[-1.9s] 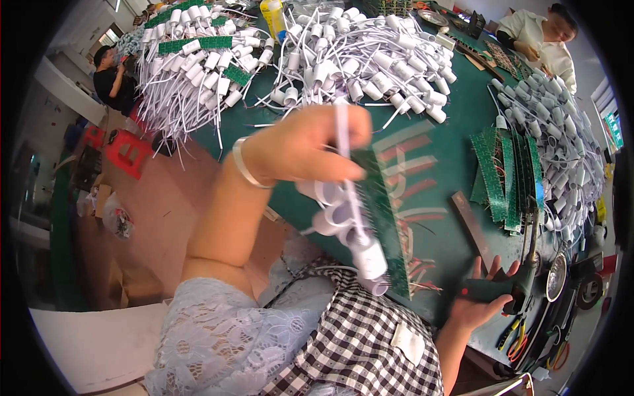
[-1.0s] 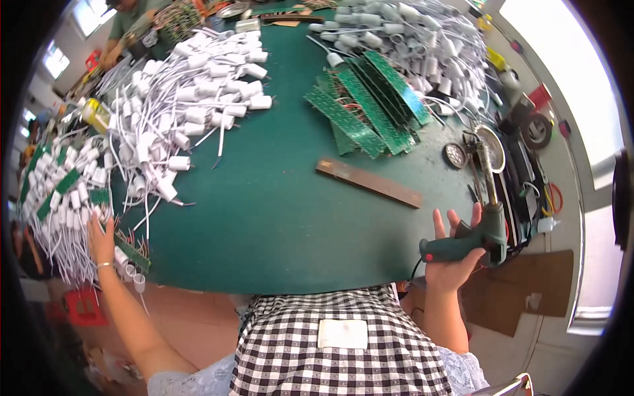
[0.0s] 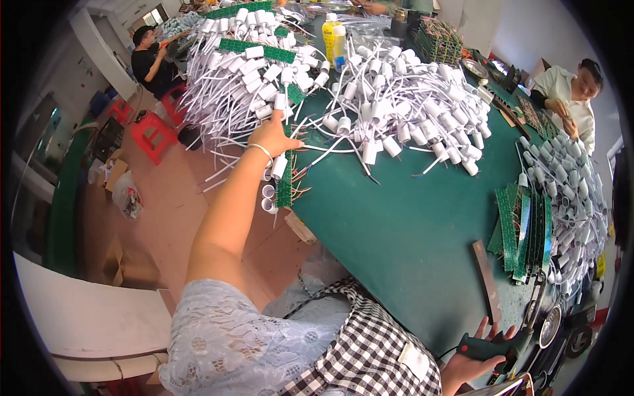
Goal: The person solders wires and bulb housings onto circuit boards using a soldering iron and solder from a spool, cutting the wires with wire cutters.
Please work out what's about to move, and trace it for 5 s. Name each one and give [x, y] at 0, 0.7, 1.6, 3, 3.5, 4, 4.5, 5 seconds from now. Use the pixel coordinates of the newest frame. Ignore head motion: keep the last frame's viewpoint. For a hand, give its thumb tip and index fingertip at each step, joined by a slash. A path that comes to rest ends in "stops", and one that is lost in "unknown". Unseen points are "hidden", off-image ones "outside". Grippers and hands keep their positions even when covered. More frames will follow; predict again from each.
green circuit board with attached white bulb housings: [281, 176] [179, 29] [217, 21] hidden hidden hidden hidden hidden
green soldering gun: [507, 348] [517, 338] [511, 330] [506, 374] [501, 375] [502, 357] [522, 346] [507, 330]
green circuit board strip: hidden hidden hidden [442, 274] [442, 274] [429, 269] stops
flat rusty metal bar: [486, 280] [486, 280] [486, 280] [486, 280] [475, 292] [459, 292] stops
left hand: [296, 144]/[281, 114] outside/[154, 0] [259, 38]/[227, 14] [447, 263]/[466, 268] [443, 277]/[461, 267] [403, 314]/[449, 294] [465, 151]/[466, 135] [435, 235]/[447, 219]
right hand: [507, 360]/[513, 329] [504, 354]/[509, 321] [504, 351]/[513, 321] [504, 386]/[514, 358] [499, 385]/[509, 359] [505, 368]/[511, 337] [525, 357]/[526, 326] [506, 344]/[498, 315]

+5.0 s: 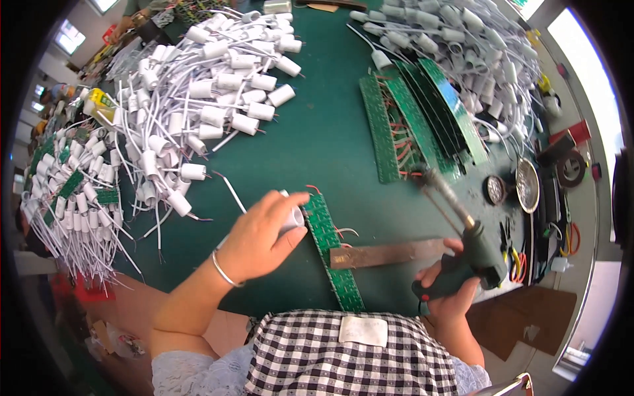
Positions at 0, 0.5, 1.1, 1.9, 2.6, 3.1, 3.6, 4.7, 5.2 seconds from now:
green soldering gun: [475, 257] [457, 245] [422, 249] [405, 255] [415, 247] [420, 240] [417, 243] [398, 253] [401, 252]
white bulb housing with cord: [291, 220] [281, 203] [288, 216] [291, 217] [292, 216] [283, 215] [288, 212] stops
white bulb housing with cord: [281, 196] [240, 160] stops
left hand: [301, 229]/[301, 200] [286, 203]/[283, 188] [297, 213]/[292, 208] [298, 215]/[292, 211] [297, 215]/[292, 211] [295, 210]/[293, 209] [290, 212]/[289, 209] [290, 215]/[289, 213] [291, 214]/[289, 214]
right hand: [481, 282]/[454, 239] [458, 277]/[427, 238] [413, 272]/[399, 252] [388, 284]/[387, 259] [402, 278]/[395, 246] [410, 267]/[398, 240] [405, 270]/[397, 239] [382, 282]/[381, 263] [382, 284]/[384, 263]

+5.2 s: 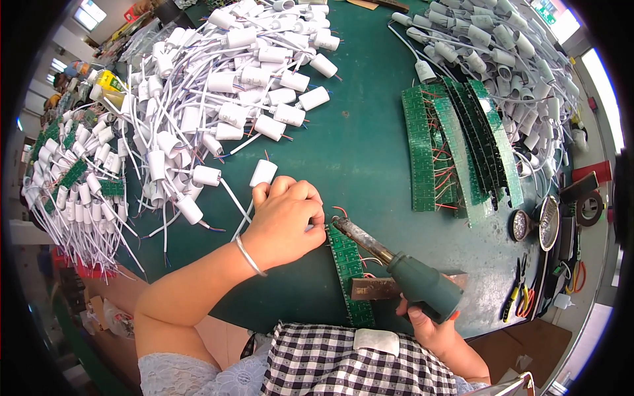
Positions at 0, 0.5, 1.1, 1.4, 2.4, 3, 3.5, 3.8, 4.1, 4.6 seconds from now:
green soldering gun: [421, 283] [415, 284] [458, 283] [466, 275] [480, 278] [465, 289] [452, 289] [440, 297] [429, 299] [424, 298]
white bulb housing with cord: [309, 227] [309, 226] [309, 227] [306, 239] [315, 203] stops
white bulb housing with cord: [263, 173] [263, 173] [263, 173] [263, 173] [267, 166] [309, 256] [302, 245] [307, 247] stops
left hand: [312, 232]/[311, 231] [312, 231]/[311, 230] [315, 233]/[312, 221] [296, 247]/[302, 226] [273, 179]/[252, 162] [316, 262]/[317, 236] [314, 249]/[311, 237] [318, 243]/[317, 239] stops
right hand: [397, 313]/[402, 292] [395, 314]/[399, 298] [445, 311]/[437, 275] [457, 302]/[442, 270] [471, 302]/[452, 275] [456, 313]/[439, 281] [440, 316]/[431, 280] [429, 321]/[425, 286] [411, 321]/[414, 294] [403, 323]/[414, 291]

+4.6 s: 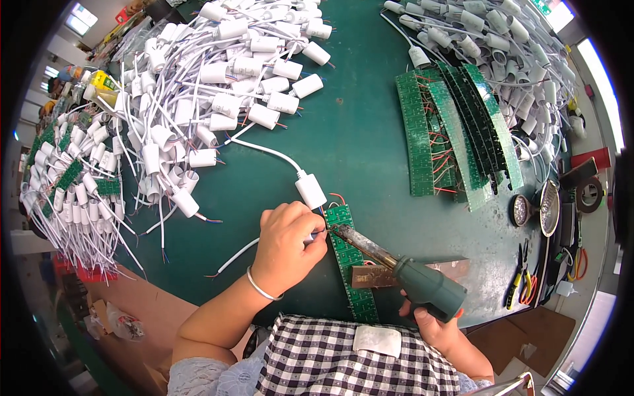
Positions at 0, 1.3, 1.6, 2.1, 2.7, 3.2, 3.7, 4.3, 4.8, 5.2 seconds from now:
green soldering gun: [426, 286] [444, 280] [443, 280] [431, 280] [437, 280] [477, 269] [479, 274] [456, 283] [434, 300] [428, 299]
white bulb housing with cord: [309, 238] [309, 239] [310, 236] [310, 234] [312, 233] [313, 237] [308, 221] stops
white bulb housing with cord: [263, 116] [263, 116] [263, 116] [263, 116] [263, 116] [263, 116] [263, 113] [302, 253] [312, 251] [313, 250]
left hand: [318, 235]/[316, 232] [314, 234]/[315, 228] [315, 231]/[316, 227] [316, 230]/[316, 228] [315, 231]/[317, 229] [327, 234]/[322, 223] [263, 124]/[267, 100] [311, 249]/[313, 244] [316, 247]/[317, 245] [316, 248]/[316, 245]
right hand: [406, 312]/[415, 279] [432, 307]/[426, 267] [430, 308]/[424, 268] [411, 305]/[410, 277] [415, 305]/[416, 274] [468, 295]/[451, 266] [471, 298]/[460, 267] [446, 308]/[439, 269] [415, 322]/[411, 305] [406, 323]/[405, 312]

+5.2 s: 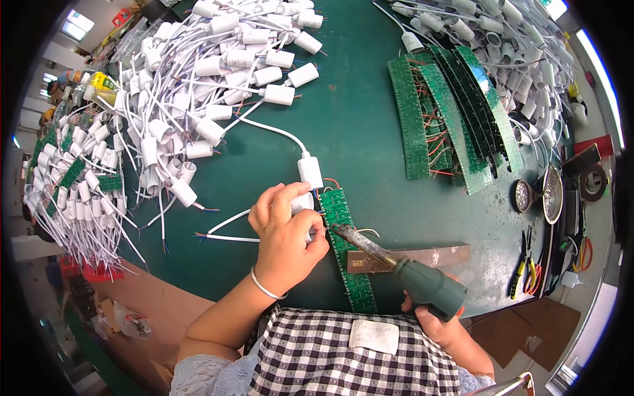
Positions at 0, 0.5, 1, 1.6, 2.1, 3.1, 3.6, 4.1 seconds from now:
green soldering gun: [428, 286] [440, 282] [433, 283] [426, 283] [429, 282] [472, 260] [476, 266] [465, 270]
white bulb housing with cord: [309, 236] [309, 235] [308, 234] [308, 233] [308, 232] [306, 231] [309, 214] [309, 214]
white bulb housing with cord: [279, 94] [279, 94] [279, 94] [279, 94] [279, 94] [279, 94] [297, 129] [300, 254]
left hand: [312, 234]/[313, 231] [313, 233]/[313, 231] [315, 232]/[313, 229] [314, 232]/[314, 229] [314, 232]/[314, 229] [319, 221]/[312, 212] [298, 148]/[302, 125] [297, 253]/[298, 247]
right hand: [406, 312]/[405, 300] [414, 309]/[413, 291] [406, 307]/[407, 290] [401, 308]/[403, 291] [404, 305]/[405, 286] [452, 281]/[445, 256] [458, 285]/[448, 262] [446, 294]/[440, 262]

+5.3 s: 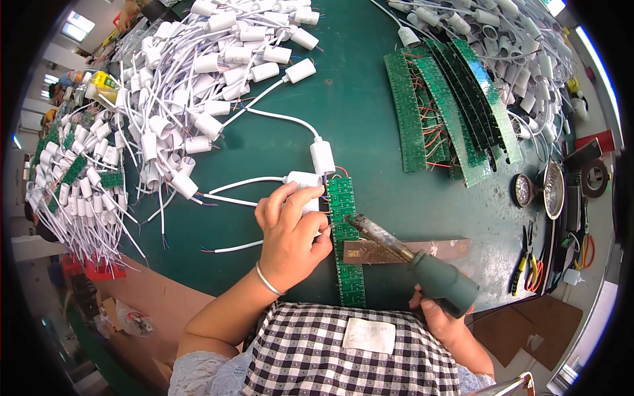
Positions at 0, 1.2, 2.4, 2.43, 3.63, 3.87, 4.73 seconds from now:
green soldering gun: [441, 282] [446, 279] [433, 281] [433, 280] [578, 273] [532, 274] [451, 267]
white bulb housing with cord: [313, 236] [298, 229] [314, 237] [314, 237] [302, 229] [313, 233] hidden
left hand: [319, 231]/[319, 229] [309, 236]/[313, 224] [315, 234]/[319, 230] [315, 234]/[319, 230] [308, 227]/[307, 219] [320, 231]/[323, 226] [316, 234]/[321, 231]
right hand: [414, 304]/[415, 287] [424, 301]/[421, 276] [412, 301]/[409, 287] [411, 301]/[409, 288] [562, 268]/[566, 257] [519, 286]/[517, 258] [434, 293]/[434, 259]

